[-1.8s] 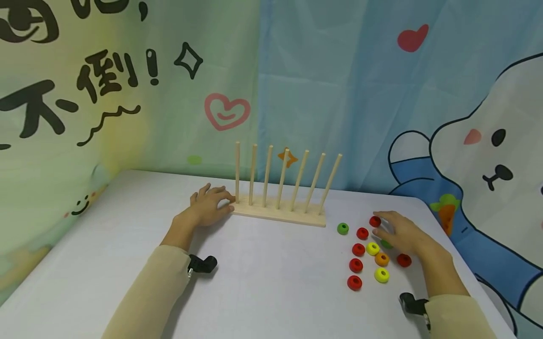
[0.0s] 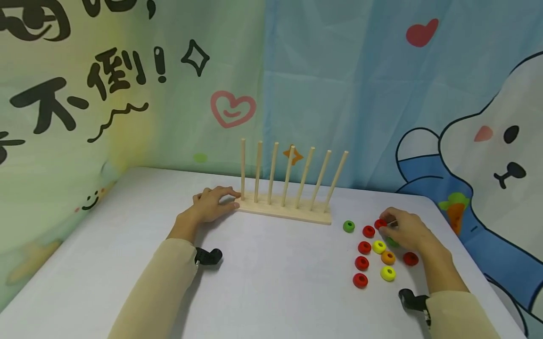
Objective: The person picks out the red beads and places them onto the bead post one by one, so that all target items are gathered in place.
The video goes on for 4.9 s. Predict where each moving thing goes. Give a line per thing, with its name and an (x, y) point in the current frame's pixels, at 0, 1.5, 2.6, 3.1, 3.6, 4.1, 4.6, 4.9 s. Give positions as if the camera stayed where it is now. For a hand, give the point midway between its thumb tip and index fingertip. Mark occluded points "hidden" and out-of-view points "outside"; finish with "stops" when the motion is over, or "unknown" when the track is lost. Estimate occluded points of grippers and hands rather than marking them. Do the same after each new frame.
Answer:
red wooden bead: (380, 224) (380, 215) (360, 204) (348, 206) (337, 201) (327, 195) (319, 185) (314, 182)
right hand: (382, 225) (380, 215) (362, 206) (350, 207) (340, 202) (329, 197) (321, 187) (316, 186)

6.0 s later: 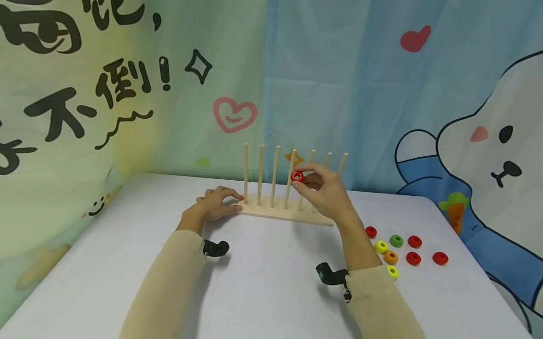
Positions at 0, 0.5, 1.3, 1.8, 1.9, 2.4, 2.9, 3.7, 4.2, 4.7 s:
red wooden bead: (297, 176) (290, 176) (277, 164) (275, 156) (274, 154) (278, 146) (280, 144) (272, 204) stops
right hand: (299, 179) (293, 179) (281, 168) (279, 159) (278, 156) (281, 148) (283, 145) (281, 147) (281, 158) (290, 171)

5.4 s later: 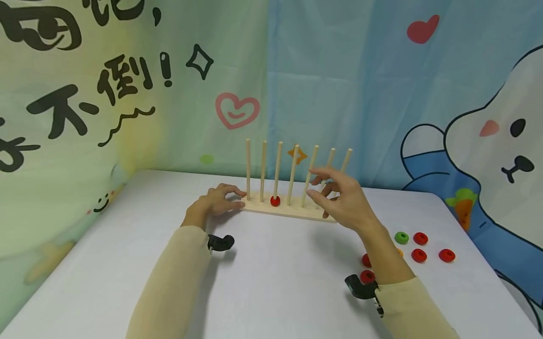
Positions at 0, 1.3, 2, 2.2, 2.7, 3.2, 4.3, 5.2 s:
red wooden bead: (367, 277) (367, 277) (367, 277) (367, 277) (367, 277) (367, 277) (364, 269) (353, 254)
right hand: (314, 184) (350, 221) (363, 242) (364, 246) (368, 261) (368, 269) (363, 267) (352, 254)

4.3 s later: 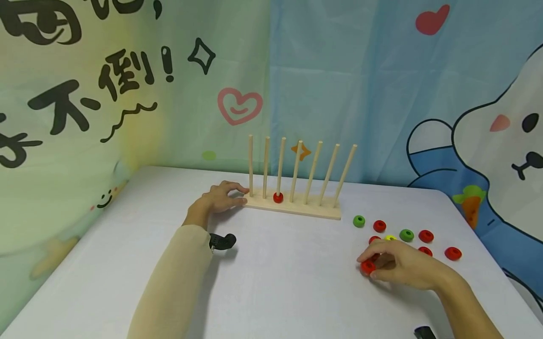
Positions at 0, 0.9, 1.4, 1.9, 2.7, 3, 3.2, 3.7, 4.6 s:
red wooden bead: (368, 267) (357, 253) (344, 244) (338, 243) (322, 232) (316, 226) (313, 224) (306, 213) (290, 192)
right hand: (367, 266) (356, 252) (346, 245) (340, 244) (324, 234) (318, 230) (315, 227) (308, 215) (293, 195)

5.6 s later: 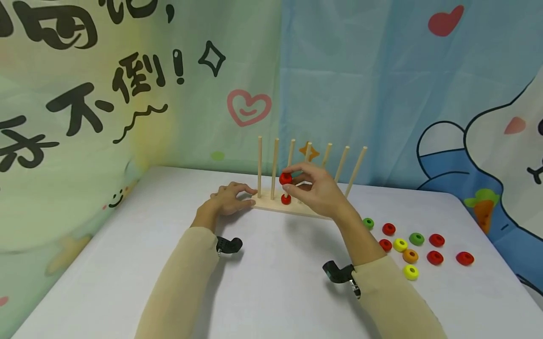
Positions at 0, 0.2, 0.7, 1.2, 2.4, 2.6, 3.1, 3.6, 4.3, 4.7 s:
red wooden bead: (286, 178) (286, 172) (295, 152) (292, 142) (286, 195) stops
right hand: (290, 181) (290, 174) (299, 155) (296, 145) (299, 153) (295, 162) (298, 177) (301, 189) (310, 202) (324, 207)

